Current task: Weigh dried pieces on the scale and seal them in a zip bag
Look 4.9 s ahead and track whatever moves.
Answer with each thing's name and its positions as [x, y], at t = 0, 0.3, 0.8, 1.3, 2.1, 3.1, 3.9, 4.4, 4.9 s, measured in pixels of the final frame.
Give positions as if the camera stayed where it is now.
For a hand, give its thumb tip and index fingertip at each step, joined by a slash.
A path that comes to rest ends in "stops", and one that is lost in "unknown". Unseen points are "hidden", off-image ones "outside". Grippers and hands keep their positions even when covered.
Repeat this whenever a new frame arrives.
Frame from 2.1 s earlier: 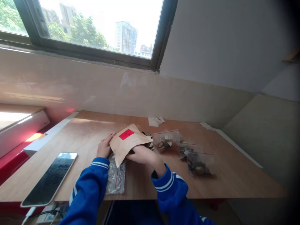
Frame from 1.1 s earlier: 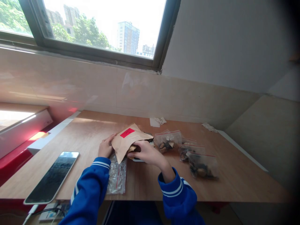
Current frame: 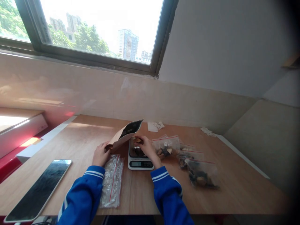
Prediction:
brown paper pouch with red label: [125, 134] [122, 134] [122, 133] [122, 133] [122, 132] [122, 133] [122, 137] [125, 146] [121, 141]
bunch of dried peel pieces: [138, 141] [138, 141] [136, 141] [137, 144] [140, 149] stops
right hand: [136, 143]/[135, 137] [138, 143]/[136, 137] [135, 143]/[133, 137] [140, 141]/[139, 141] [150, 144]/[149, 141] [153, 146]/[149, 143] [131, 135]/[126, 138] unknown

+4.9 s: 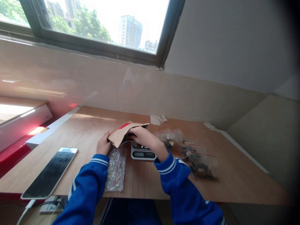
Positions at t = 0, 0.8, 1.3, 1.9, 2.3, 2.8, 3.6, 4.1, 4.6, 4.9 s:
brown paper pouch with red label: [123, 133] [116, 119] stops
clear zip bag with red seal: [116, 170] [116, 170] [116, 170] [116, 170] [116, 170] [113, 166] [118, 162] [132, 163] [134, 164] [130, 156]
bunch of dried peel pieces: [141, 145] [139, 136] [140, 137] [145, 138] stops
left hand: [111, 140]/[113, 133] [111, 136]/[109, 137] [111, 136]/[109, 134] [102, 138]/[106, 137] [108, 129]/[111, 130] [118, 164]/[120, 156] [125, 158]/[126, 150] [129, 152]/[133, 151] [129, 161]/[132, 155] [115, 150]/[117, 149]
right hand: [127, 134]/[123, 133] [140, 139]/[137, 137] [144, 139]/[140, 136] [162, 160]/[156, 158] [164, 162]/[158, 160] [162, 162]/[156, 160] [142, 160]/[137, 157] [141, 160]/[141, 164] [139, 159]/[139, 164] [150, 156]/[144, 158]

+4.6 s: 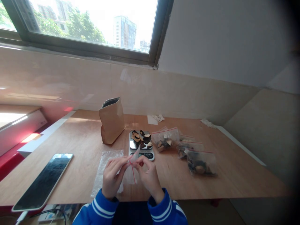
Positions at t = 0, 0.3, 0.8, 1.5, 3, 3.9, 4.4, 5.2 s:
clear zip bag with red seal: [130, 167] [126, 160] [118, 147] [119, 149] [118, 147] [118, 147] stops
bunch of dried peel pieces: [142, 139] [142, 139] [142, 139] [137, 137] [138, 136] [123, 136] [119, 142] [117, 152]
left hand: [125, 164]/[128, 158] [110, 154]/[112, 152] [117, 141]/[117, 138] [114, 143]/[114, 142] [112, 143]/[113, 141] [111, 142]/[111, 140] [111, 144]/[111, 140] [105, 144]/[106, 141]
right hand: [135, 162]/[135, 166] [146, 158]/[141, 160] [153, 150]/[149, 143] [135, 138]/[132, 135] [140, 137]/[141, 131] [118, 140]/[119, 135] [115, 142]/[114, 145] [128, 137]/[122, 135]

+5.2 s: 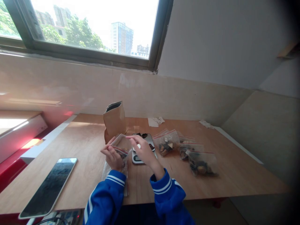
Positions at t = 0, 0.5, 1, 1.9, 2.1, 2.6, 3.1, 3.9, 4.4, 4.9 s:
clear zip bag with red seal: [120, 151] [120, 150] [121, 150] [120, 149] [121, 149] [121, 150] [120, 149] [120, 150] [123, 151] [148, 160]
bunch of dried peel pieces: [121, 155] [122, 153] [123, 153] [123, 154] [123, 155] [124, 155] [122, 152] [123, 153] [136, 157] [152, 162]
right hand: [133, 140]/[127, 138] [148, 148]/[146, 146] [133, 136]/[128, 134] [140, 140]/[137, 134] [143, 137]/[141, 132] [124, 139]/[121, 133] [133, 135]/[126, 133] [127, 137]/[125, 129] [130, 159]/[137, 146] [164, 155]/[157, 151]

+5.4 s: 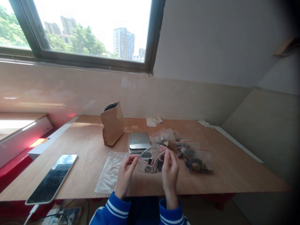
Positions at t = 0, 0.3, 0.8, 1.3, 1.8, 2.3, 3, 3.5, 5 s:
clear zip bag with red seal: [151, 160] [150, 164] [141, 165] [140, 166] [142, 168] stops
bunch of dried peel pieces: [153, 164] [152, 166] [141, 166] [142, 168] stops
left hand: [138, 159]/[139, 158] [130, 156]/[131, 157] [135, 159]/[136, 157] [123, 157]/[124, 159] [129, 159]/[131, 158] [128, 159]/[128, 159] [129, 158]/[130, 157] [130, 159]/[130, 159] [130, 160]/[130, 159]
right hand: [168, 153]/[162, 149] [169, 154]/[162, 157] [149, 157]/[143, 152] [159, 154]/[153, 156] [159, 158]/[154, 156] [161, 157]/[158, 157] [161, 156]/[159, 156] [163, 156]/[161, 155] [159, 159]/[157, 156]

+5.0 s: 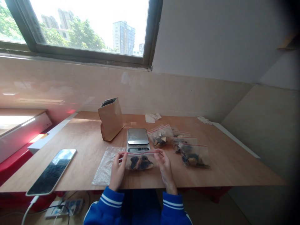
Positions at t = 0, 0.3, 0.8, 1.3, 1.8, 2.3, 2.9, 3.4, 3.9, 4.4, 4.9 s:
left hand: [127, 154]/[127, 154] [130, 156]/[130, 153] [129, 156]/[130, 155] [132, 159]/[133, 157] [133, 159]/[133, 157] [134, 160]/[134, 158] [138, 161]/[139, 160] [141, 159]/[141, 159] [141, 160]/[142, 159] [140, 159]/[140, 159] [134, 157]/[135, 156]
right hand: [155, 154]/[154, 151] [153, 155]/[150, 153] [153, 154]/[150, 153] [150, 156]/[148, 155] [151, 158]/[149, 156] [146, 159]/[146, 161] [147, 160]/[144, 159] [148, 157]/[147, 158] [147, 159]/[144, 156] [142, 158]/[142, 160] [141, 158]/[140, 150]

